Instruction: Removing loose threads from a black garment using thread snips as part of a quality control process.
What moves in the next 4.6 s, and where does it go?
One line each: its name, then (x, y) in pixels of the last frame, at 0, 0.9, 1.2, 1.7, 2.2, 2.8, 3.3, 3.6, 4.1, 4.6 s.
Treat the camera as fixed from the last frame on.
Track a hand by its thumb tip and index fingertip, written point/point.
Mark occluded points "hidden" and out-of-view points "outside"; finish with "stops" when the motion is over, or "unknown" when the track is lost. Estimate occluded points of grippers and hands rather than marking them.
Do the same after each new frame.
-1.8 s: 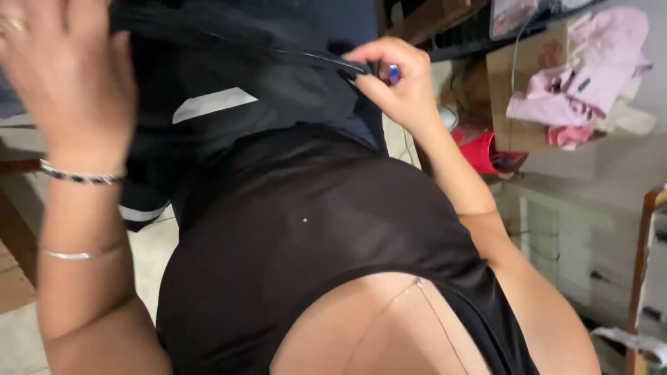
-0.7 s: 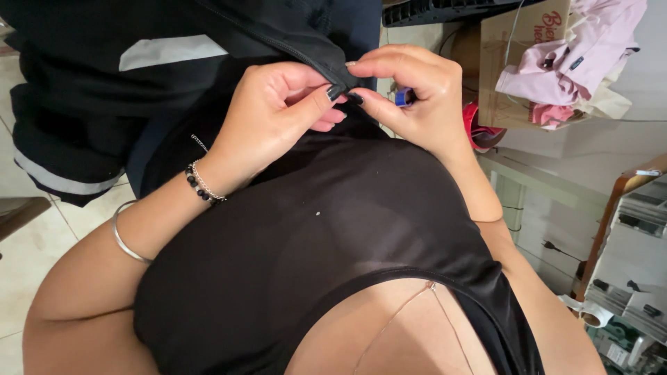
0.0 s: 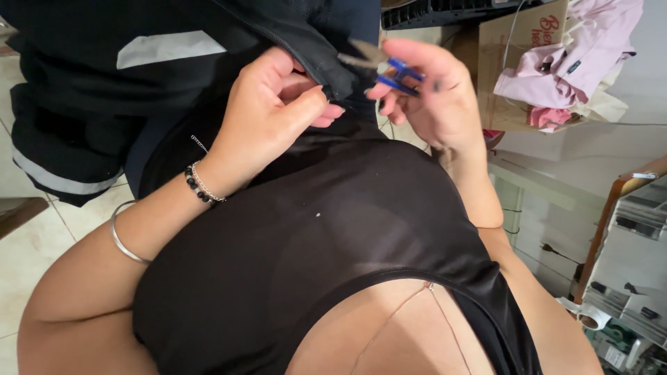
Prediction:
blue-handled thread snips: (386, 70) (403, 64) (387, 88) (373, 97) (377, 96) (376, 97) (375, 98) (413, 89) (393, 96) (394, 82)
left hand: (327, 90)/(331, 76) (333, 96)/(340, 106) (328, 100)/(335, 118) (335, 105)/(330, 116) (333, 106)/(329, 119) (335, 108)/(331, 122) (338, 111)/(331, 125) (336, 109)/(333, 119) (337, 100)/(342, 109) (340, 93)/(348, 102)
right hand: (431, 82)/(390, 46) (395, 77)/(386, 67) (403, 79)/(375, 99) (377, 100)/(373, 91) (377, 100)/(376, 88) (376, 100)/(381, 92) (371, 100)/(382, 102) (368, 92)/(363, 71) (351, 93)/(355, 78) (357, 86)/(351, 81)

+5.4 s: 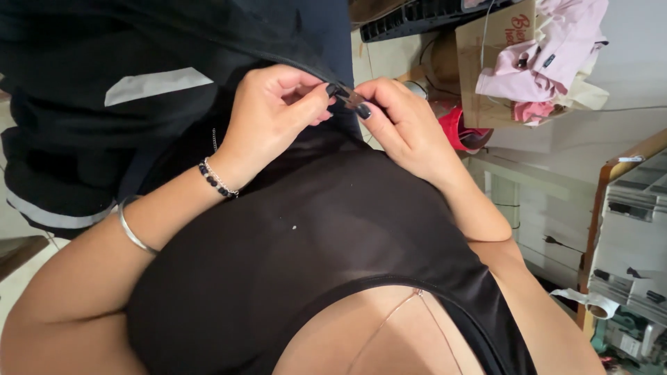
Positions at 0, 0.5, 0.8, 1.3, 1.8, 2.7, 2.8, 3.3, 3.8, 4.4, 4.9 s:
black jacket with gray reflective stripes: (153, 94) (155, 94) (156, 96) (151, 96) (155, 98) (157, 95) (159, 95) (159, 98) (163, 95) stops
blue-handled thread snips: (354, 101) (354, 103) (354, 104) (384, 89) (361, 106) (373, 103) (369, 103) (359, 105) stops
left hand: (329, 90)/(337, 96) (329, 90)/(337, 96) (336, 99)/(343, 95) (325, 83)/(325, 96) (326, 98)/(329, 101) (333, 92)/(332, 98) (335, 93)/(334, 97) (337, 101)/(338, 103) (339, 102)/(339, 104) (341, 99)/(340, 101) (340, 107)/(340, 108)
right hand: (363, 107)/(351, 104) (361, 107)/(357, 111) (358, 108)/(351, 111) (347, 83)/(345, 61) (345, 102)/(337, 83) (380, 107)/(365, 105) (377, 109)/(361, 107) (364, 110)/(356, 117) (363, 108)/(357, 119) (362, 105)/(354, 119) (360, 106)/(352, 122)

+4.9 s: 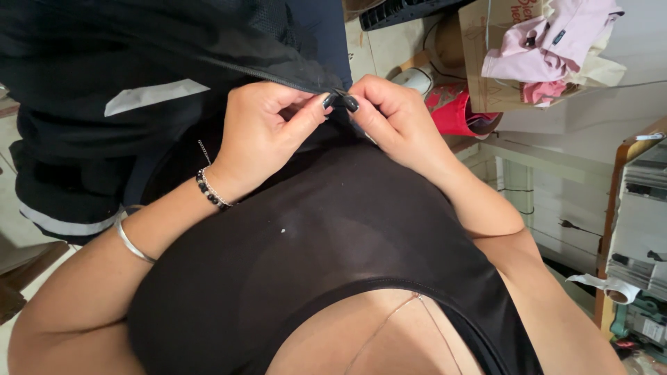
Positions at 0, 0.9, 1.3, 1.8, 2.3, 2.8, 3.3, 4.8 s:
black jacket with gray reflective stripes: (153, 102) (150, 98) (151, 98) (151, 96) (154, 98) (160, 92) (174, 84) (141, 105)
blue-handled thread snips: (347, 98) (348, 91) (359, 82) (356, 101) (351, 103) (347, 99) (348, 97) (341, 97)
left hand: (329, 102)/(330, 103) (322, 99)/(324, 103) (323, 104)/(325, 105) (325, 96)/(328, 99) (327, 97)/(330, 99) (325, 100)/(329, 101) (327, 97)/(329, 109) (314, 97)/(313, 104)
right hand: (349, 99)/(343, 117) (344, 97)/(337, 85) (340, 91)/(337, 86) (366, 104)/(350, 114) (357, 103)/(351, 115) (351, 98)/(349, 113) (354, 97)/(351, 122) (326, 102)/(323, 93)

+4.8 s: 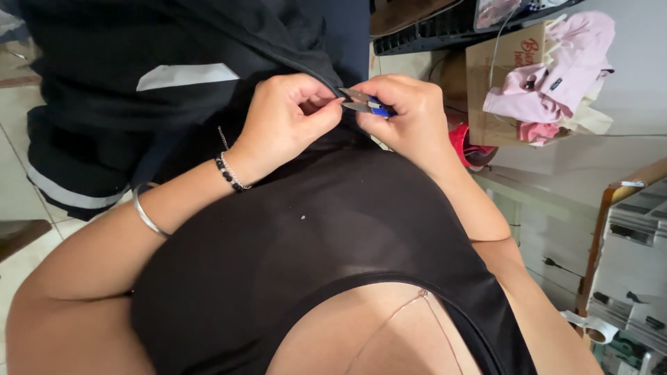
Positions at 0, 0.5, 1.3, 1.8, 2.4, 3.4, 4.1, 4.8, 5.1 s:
black jacket with gray reflective stripes: (179, 83) (191, 71) (308, 154) (172, 98) (168, 82) (171, 79) (176, 76) (183, 72) (186, 75)
blue-handled thread snips: (367, 103) (376, 85) (437, 190) (365, 104) (361, 101) (356, 95) (361, 96) (374, 91) (378, 93)
left hand: (342, 100)/(339, 107) (345, 91)/(344, 96) (411, 185)/(410, 192) (330, 97)/(331, 102) (339, 95)/(339, 98) (343, 96)/(345, 99) (334, 100)/(336, 104) (343, 98)/(344, 101) (341, 100)/(345, 104)
right hand: (352, 107)/(351, 97) (361, 86)/(361, 78) (423, 186)/(421, 182) (371, 110)/(351, 109) (367, 106)/(357, 111) (360, 100)/(359, 115) (360, 103)/(348, 86) (365, 99)/(358, 87) (367, 101)/(361, 90)

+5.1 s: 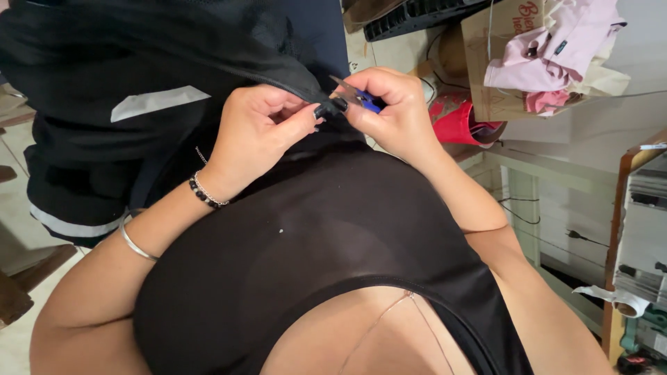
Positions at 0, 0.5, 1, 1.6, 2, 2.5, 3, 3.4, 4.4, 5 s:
black jacket with gray reflective stripes: (156, 106) (157, 106) (156, 110) (158, 110) (160, 110) (157, 110) (161, 108) (162, 107) (170, 107) (176, 106)
blue-handled thread snips: (357, 96) (364, 105) (346, 109) (345, 107) (343, 104) (362, 109) (346, 102) (358, 94) (355, 98) (353, 119)
right hand: (347, 105)/(339, 95) (367, 111)/(356, 109) (353, 114)/(343, 121) (354, 115)/(347, 120) (348, 109)/(346, 121) (360, 110)/(352, 119) (346, 108)/(338, 95) (338, 105)/(337, 102) (338, 101)/(330, 101) (360, 126)/(349, 134)

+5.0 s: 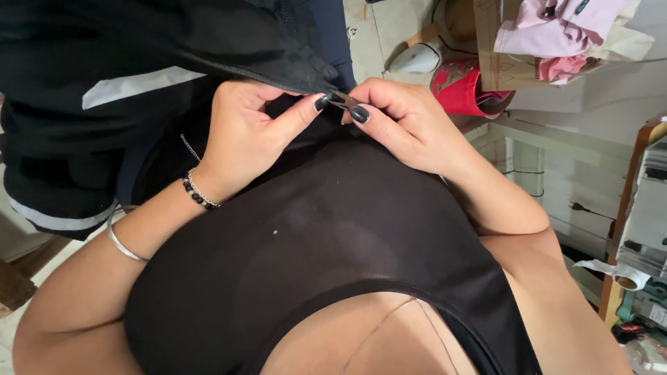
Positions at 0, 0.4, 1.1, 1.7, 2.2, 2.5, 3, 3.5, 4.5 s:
blue-handled thread snips: (349, 102) (346, 100) (347, 103) (349, 90) (360, 81) (360, 83) (348, 78) (349, 75) (353, 74)
left hand: (322, 97)/(325, 93) (324, 99)/(329, 96) (329, 103)/(330, 109) (317, 97)/(288, 119) (320, 106)/(312, 115) (322, 100)/(319, 106) (313, 94)/(306, 105) (312, 91)/(304, 106) (319, 94)/(309, 104)
right hand: (357, 110)/(345, 118) (353, 107)/(349, 119) (348, 104)/(360, 129) (334, 93)/(326, 83) (332, 91)/(335, 89) (332, 100)/(331, 82) (331, 87)/(327, 82) (339, 86)/(327, 83) (329, 77)/(329, 83)

